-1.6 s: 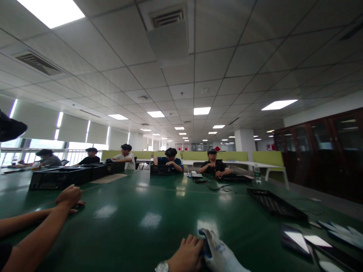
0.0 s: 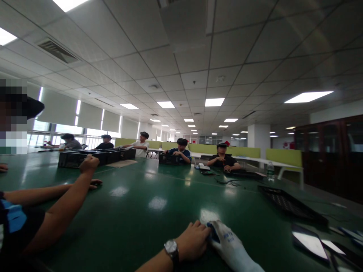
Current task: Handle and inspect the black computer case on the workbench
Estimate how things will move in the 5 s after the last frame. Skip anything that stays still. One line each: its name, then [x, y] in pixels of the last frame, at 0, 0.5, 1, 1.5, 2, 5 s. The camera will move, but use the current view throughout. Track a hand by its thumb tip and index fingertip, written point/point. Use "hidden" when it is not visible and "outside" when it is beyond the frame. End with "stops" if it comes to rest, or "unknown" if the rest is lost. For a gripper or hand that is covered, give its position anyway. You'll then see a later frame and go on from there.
black open computer case: [170, 159] [170, 159] [170, 159] [170, 159] [170, 159] [182, 222]
left hand: [207, 244]/[211, 236] [207, 245]/[212, 238] [207, 245]/[214, 237] [207, 246]/[215, 237] [207, 246]/[214, 239] [180, 241]/[194, 226]

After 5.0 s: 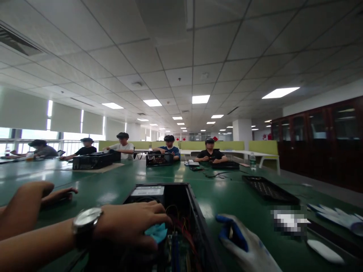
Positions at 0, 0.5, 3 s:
black open computer case: [159, 230] [139, 238] [86, 198]
left hand: [156, 253]/[174, 231] [142, 271]/[173, 238] [173, 225]/[180, 217]

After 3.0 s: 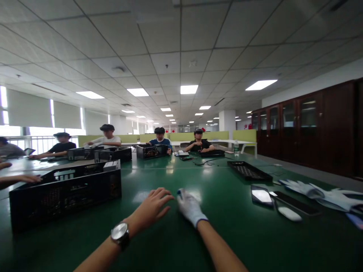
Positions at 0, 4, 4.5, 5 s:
black open computer case: [152, 152] [134, 184] [120, 179] [127, 177]
left hand: [167, 209]/[174, 201] [149, 146]/[149, 144] [171, 180]/[179, 172] [192, 185]/[195, 179]
right hand: [172, 202]/[173, 193] [160, 158]/[159, 157] [169, 167]/[165, 176] [196, 178]/[197, 181]

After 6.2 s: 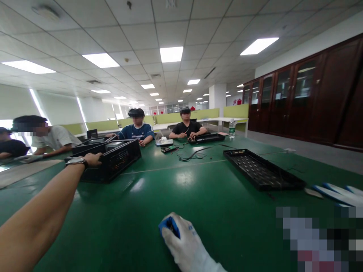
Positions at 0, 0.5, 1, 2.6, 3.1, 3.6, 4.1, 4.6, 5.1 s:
black open computer case: [98, 172] [82, 198] outside outside hidden hidden hidden hidden hidden
black open computer case: [91, 145] [91, 145] [91, 145] [91, 145] [91, 145] [91, 145] [91, 145] [91, 145] [80, 193]
right hand: [166, 237]/[163, 231] [168, 230]/[164, 227] [188, 213]/[190, 203] outside unknown

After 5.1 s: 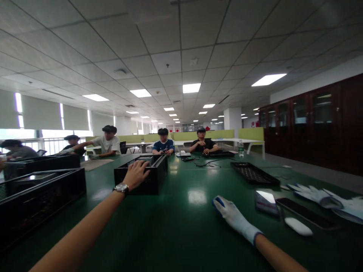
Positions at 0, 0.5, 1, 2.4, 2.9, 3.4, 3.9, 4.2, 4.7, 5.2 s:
black open computer case: [142, 175] [140, 181] [141, 222] [145, 226] [139, 230] [134, 228] [123, 237] [117, 236] [73, 198] outside
left hand: [149, 171]/[149, 164] [150, 177]/[145, 178] [130, 234]/[153, 203] [107, 221]/[134, 188] [108, 193]/[117, 181] [131, 220]/[140, 208] [141, 233]/[148, 212] outside/[129, 240] [65, 195]/[78, 184] [163, 223]/[170, 213]
right hand: [219, 210]/[212, 202] [215, 206]/[216, 205] [204, 187]/[204, 180] [132, 204]/[135, 202] [133, 201]/[126, 209] [179, 198]/[166, 197] [206, 247]/[194, 226] unknown

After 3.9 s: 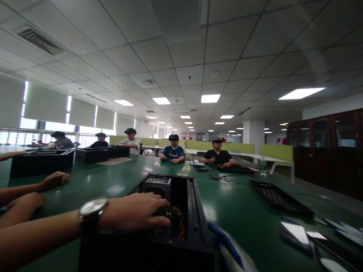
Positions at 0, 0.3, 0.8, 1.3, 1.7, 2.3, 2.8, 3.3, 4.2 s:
black open computer case: [156, 223] [146, 223] [108, 185] [52, 199] stops
left hand: [168, 225]/[171, 209] [127, 265]/[152, 231] [101, 182]/[110, 175] [179, 225]/[185, 218] [175, 237]/[181, 229] [174, 238]/[180, 230] [174, 237]/[179, 231] [172, 236]/[179, 230] [171, 235]/[178, 229]

